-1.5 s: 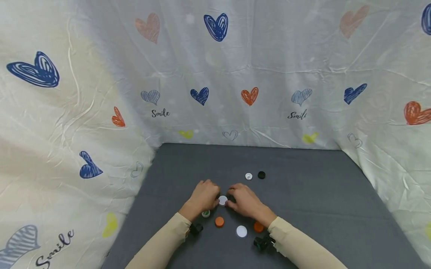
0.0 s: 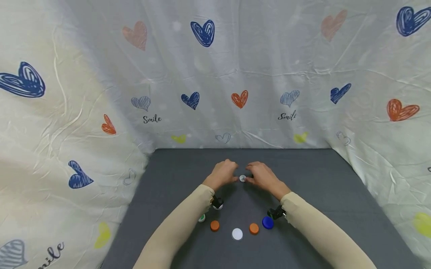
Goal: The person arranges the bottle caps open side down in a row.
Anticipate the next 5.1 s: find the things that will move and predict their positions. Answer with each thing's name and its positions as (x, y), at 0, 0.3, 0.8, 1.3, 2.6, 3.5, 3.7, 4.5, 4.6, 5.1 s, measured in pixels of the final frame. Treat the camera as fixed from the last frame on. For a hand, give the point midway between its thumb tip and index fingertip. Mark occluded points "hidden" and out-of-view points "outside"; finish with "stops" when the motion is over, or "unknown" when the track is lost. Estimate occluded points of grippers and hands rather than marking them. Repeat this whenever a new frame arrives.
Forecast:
small white bottle cap: (242, 178) (242, 178) (243, 178) (242, 178) (240, 175) (237, 181) (237, 183) stops
left hand: (237, 174) (238, 175) (238, 179) (238, 180) (237, 175) (235, 182) (234, 185) (232, 185) stops
right hand: (244, 174) (245, 176) (245, 180) (243, 180) (240, 176) (238, 182) (237, 185) stops

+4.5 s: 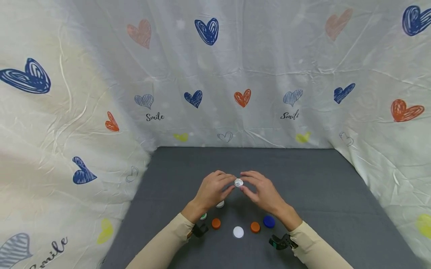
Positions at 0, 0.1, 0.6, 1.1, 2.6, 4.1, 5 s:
small white bottle cap: (238, 182) (238, 183) (235, 183) (238, 184) (234, 204) stops
left hand: (234, 184) (234, 184) (232, 185) (233, 185) (229, 205) (249, 172) (253, 178)
right hand: (238, 185) (238, 185) (239, 184) (238, 186) (233, 206) (259, 175) (260, 180)

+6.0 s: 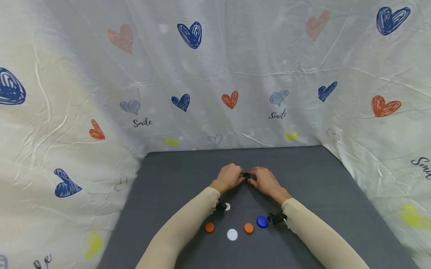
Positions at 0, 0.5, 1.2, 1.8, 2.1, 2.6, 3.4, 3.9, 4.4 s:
black bottle cap: (246, 176) (244, 173) (241, 178) (239, 186) (240, 185) (238, 183) (241, 185) (243, 191) (244, 200)
left hand: (242, 177) (240, 174) (238, 180) (235, 188) (236, 187) (234, 185) (236, 187) (240, 191) (239, 202)
right hand: (247, 177) (244, 175) (242, 180) (239, 188) (240, 186) (242, 185) (242, 187) (244, 192) (244, 202)

